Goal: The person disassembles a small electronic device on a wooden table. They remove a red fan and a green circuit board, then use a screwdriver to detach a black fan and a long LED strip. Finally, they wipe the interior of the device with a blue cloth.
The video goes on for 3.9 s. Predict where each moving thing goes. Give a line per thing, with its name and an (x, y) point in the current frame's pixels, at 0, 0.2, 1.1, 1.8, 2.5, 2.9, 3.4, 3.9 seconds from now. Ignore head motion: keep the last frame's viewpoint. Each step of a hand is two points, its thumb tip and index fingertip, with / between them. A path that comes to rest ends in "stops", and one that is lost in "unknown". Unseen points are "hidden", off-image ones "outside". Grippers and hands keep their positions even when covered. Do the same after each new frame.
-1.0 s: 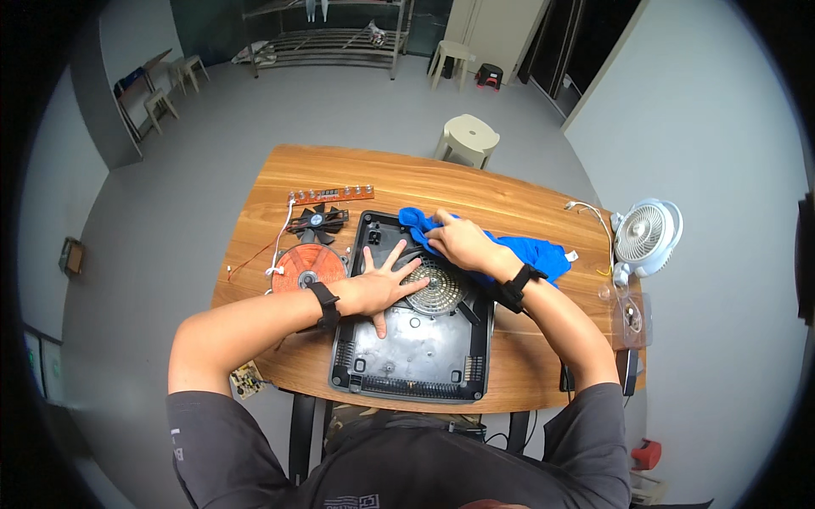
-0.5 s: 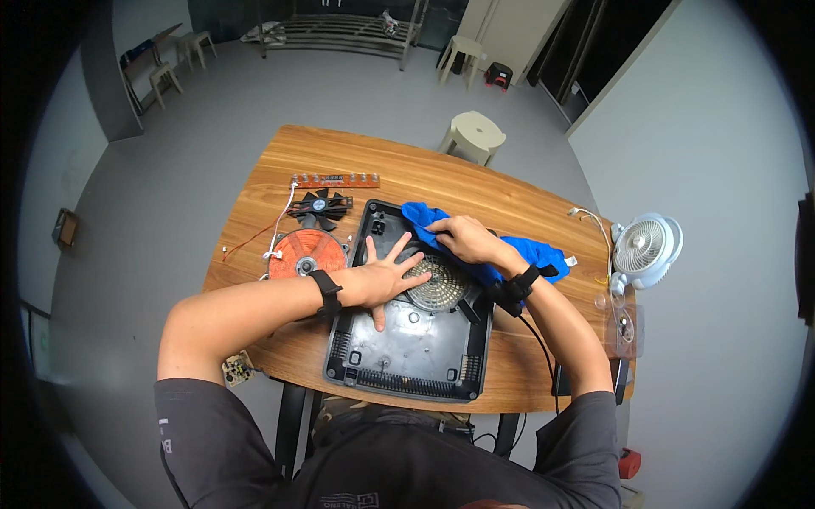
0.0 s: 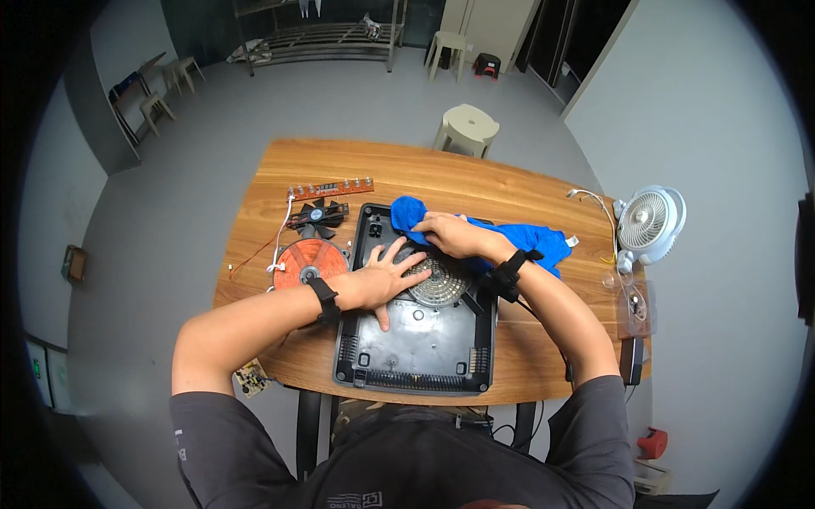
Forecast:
blue cloth: (499, 237) (486, 251) (484, 216) (478, 212) stops
left hand: (378, 332)/(427, 274) (380, 331)/(430, 274) (381, 330)/(432, 273) (381, 329)/(432, 274) (379, 330)/(430, 275) (379, 332)/(429, 276) (378, 326)/(425, 273) (350, 262)/(335, 253)
right hand: (429, 237)/(417, 230) (454, 202)/(443, 196) (402, 222)/(398, 208) (385, 228)/(368, 211) (389, 226)/(368, 209) (394, 235)/(373, 228) (417, 228)/(408, 225) (409, 228)/(404, 228)

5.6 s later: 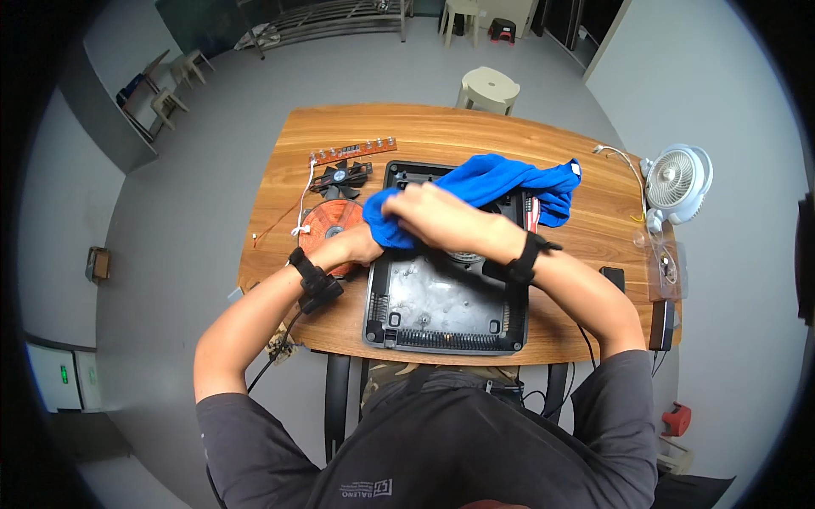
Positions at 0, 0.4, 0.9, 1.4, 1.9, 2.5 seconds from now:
blue cloth: (481, 179) (480, 180) (485, 183) (509, 175) (498, 185) (501, 184)
right hand: (403, 223)/(394, 212) (401, 244)/(403, 235) (437, 240)/(406, 218) (481, 217)/(470, 199) (452, 238)/(443, 225) (474, 224)/(465, 220)

